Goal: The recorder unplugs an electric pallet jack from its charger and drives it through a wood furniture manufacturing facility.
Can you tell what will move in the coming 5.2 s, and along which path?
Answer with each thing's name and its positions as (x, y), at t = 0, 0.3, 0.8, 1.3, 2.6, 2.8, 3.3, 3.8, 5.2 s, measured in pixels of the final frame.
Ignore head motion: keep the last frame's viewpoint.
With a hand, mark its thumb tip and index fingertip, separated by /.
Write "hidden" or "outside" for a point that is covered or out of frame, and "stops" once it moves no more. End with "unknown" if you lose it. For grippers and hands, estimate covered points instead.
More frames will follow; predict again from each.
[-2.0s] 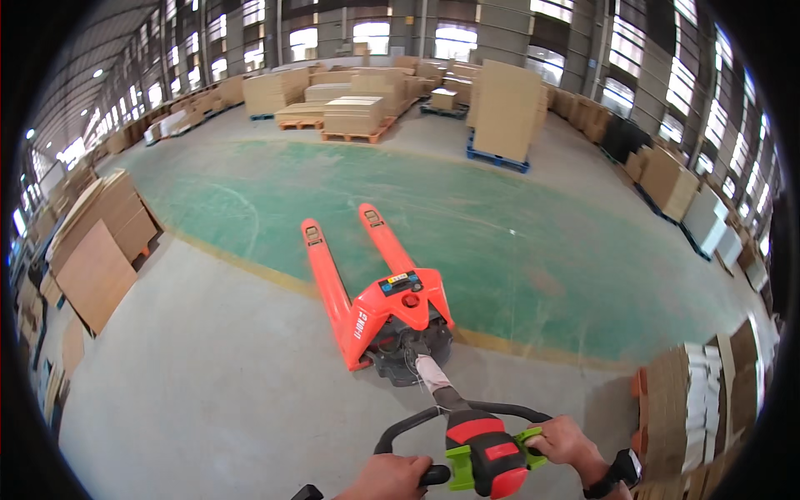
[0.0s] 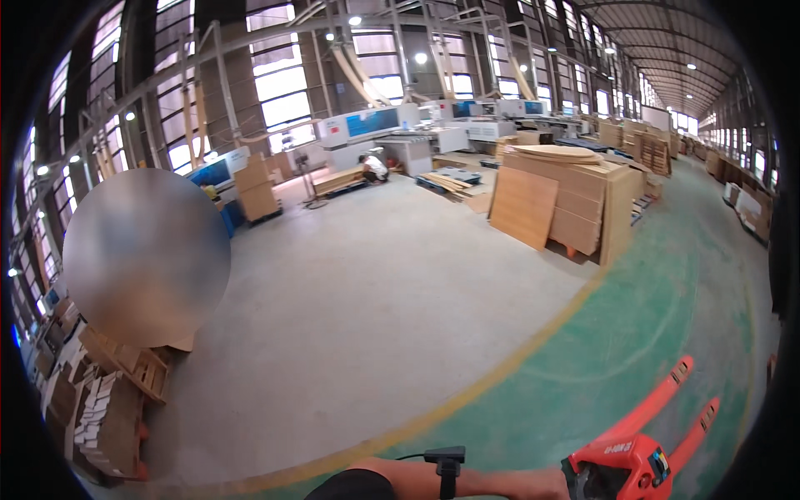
red electric pallet jack: (640, 465) (700, 421) (757, 370) (767, 319) (754, 236) (750, 229) (747, 216) (739, 205) (720, 181)
left hand: outside (598, 479)/(607, 476) (718, 439)/(722, 434) unknown

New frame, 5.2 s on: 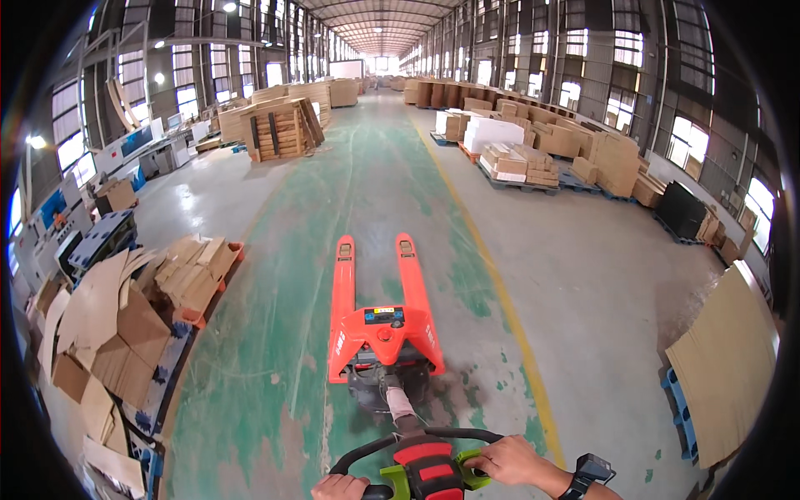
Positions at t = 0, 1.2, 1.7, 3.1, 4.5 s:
red electric pallet jack: (384, 334) (365, 149) (370, 128) (367, 108) (364, 100)
left hand: (371, 491)/(367, 487) (352, 181)/(351, 178) (354, 151)/(353, 149) (360, 117)/(360, 116) (363, 106)/(363, 105)
right hand: (474, 462)/(471, 466) (389, 177)/(397, 186) (382, 146)/(381, 152) (377, 116)/(378, 120) (375, 106)/(376, 108)

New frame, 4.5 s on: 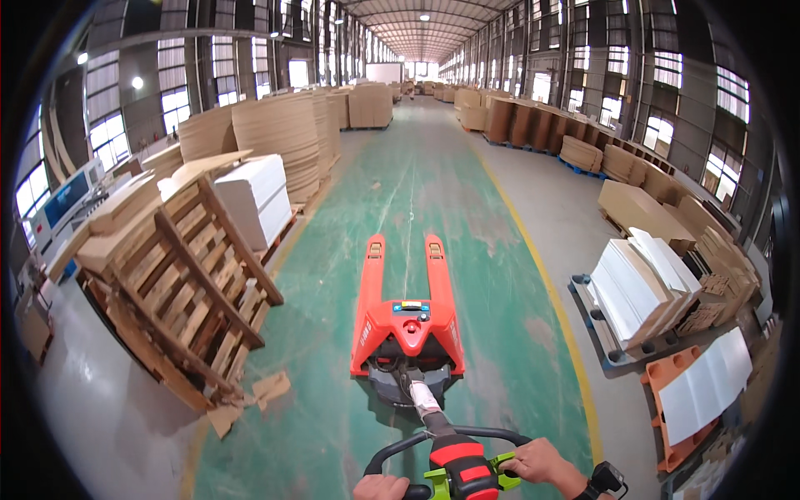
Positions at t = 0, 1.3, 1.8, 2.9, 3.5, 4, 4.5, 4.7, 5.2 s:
red electric pallet jack: (410, 327) (415, 147) (420, 134) (423, 116) (417, 110) (415, 105) (411, 104) (410, 104) (404, 104)
left hand: (404, 490)/(398, 494) (381, 177)/(379, 173) (397, 154)/(396, 151) (409, 128)/(408, 126) (406, 118)/(405, 117) (409, 111)/(408, 110) stops
right hand: (500, 465)/(502, 466) (417, 169)/(414, 174) (425, 152)/(424, 155) (427, 122)/(430, 126) (421, 112)/(423, 116) (423, 107)/(423, 110) (423, 108)/(424, 110) (425, 110)/(426, 111) (419, 108)/(419, 109)

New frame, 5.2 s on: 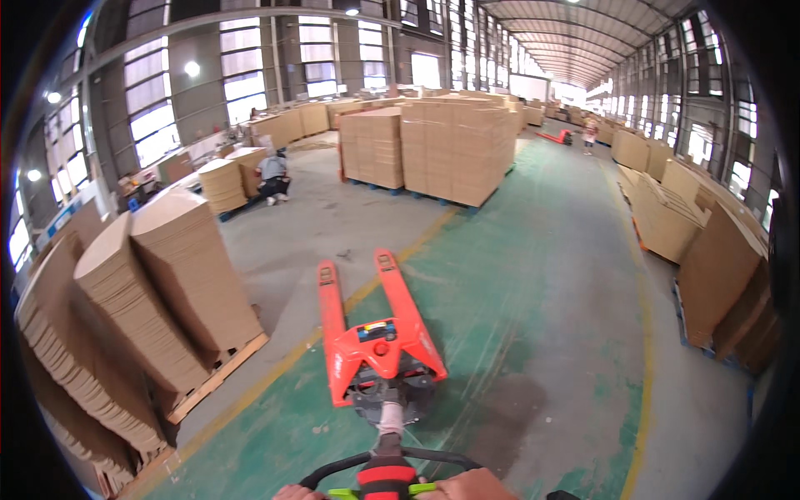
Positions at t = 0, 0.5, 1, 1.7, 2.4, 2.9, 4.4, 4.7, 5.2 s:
red electric pallet jack: (379, 349) (381, 274) (390, 232) (351, 196) (360, 174) (353, 169) (371, 154) (368, 155) (356, 157)
left hand: outside/(322, 499) (319, 408)/(307, 395) (330, 336)/(318, 329) (354, 263)/(351, 258) (360, 226)/(358, 222) (365, 208)/(363, 205) (366, 185)/(364, 183) (364, 183)/(364, 183) (371, 170)/(373, 172)
right hand: (431, 499)/(439, 496) (400, 376)/(413, 387) (392, 315)/(399, 323) (403, 238)/(404, 246) (400, 204)/(405, 210) (403, 193)/(405, 199) (389, 162)/(392, 167) (390, 164)/(395, 168) (401, 169)/(402, 171)

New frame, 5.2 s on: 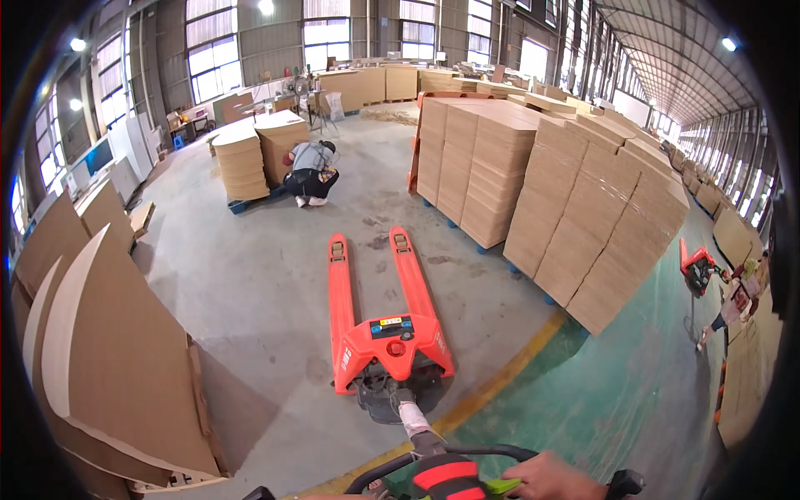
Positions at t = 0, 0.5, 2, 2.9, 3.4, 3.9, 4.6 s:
red electric pallet jack: (394, 346) (386, 338) (364, 277) (345, 213) (328, 197) (327, 180) (349, 156)
left hand: outside outside/(477, 499) (446, 433)/(449, 412) (316, 328)/(318, 316) (297, 279)/(302, 268) (308, 241)/(314, 233) (319, 205)/(323, 196)
right hand: (505, 491)/(507, 483) (551, 442)/(554, 431) (512, 370)/(515, 361) (402, 299)/(416, 303) (375, 266)/(383, 273) (378, 232)/(384, 237) (372, 195)/(380, 199)

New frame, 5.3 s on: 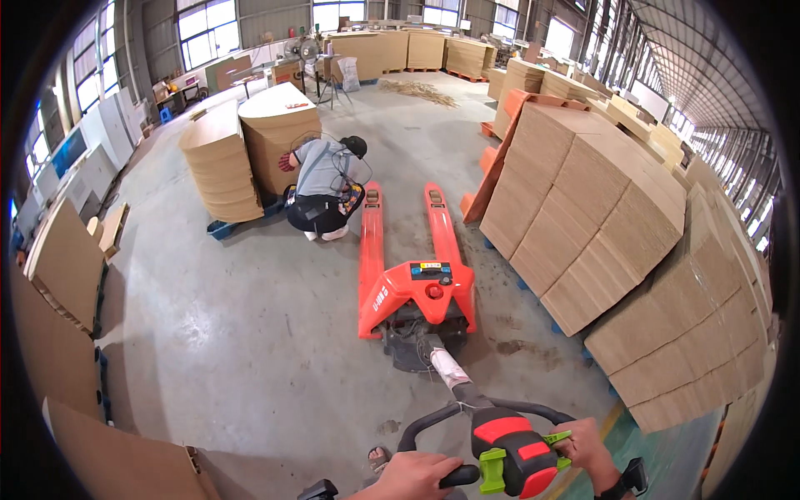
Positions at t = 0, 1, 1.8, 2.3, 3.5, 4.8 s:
red electric pallet jack: (429, 290) (456, 204) (429, 164) (440, 144) (427, 114) (427, 85)
left hand: (448, 483)/(457, 467) (419, 360)/(431, 338) (416, 275)/(427, 258) (418, 228)/(426, 216) (422, 155)/(430, 144) (396, 99)/(405, 96)
right hand: (550, 444)/(553, 443) (510, 336)/(527, 340) (498, 265)/(506, 270) (488, 221)/(501, 228) (477, 156)/(485, 163) (432, 95)/(435, 104)

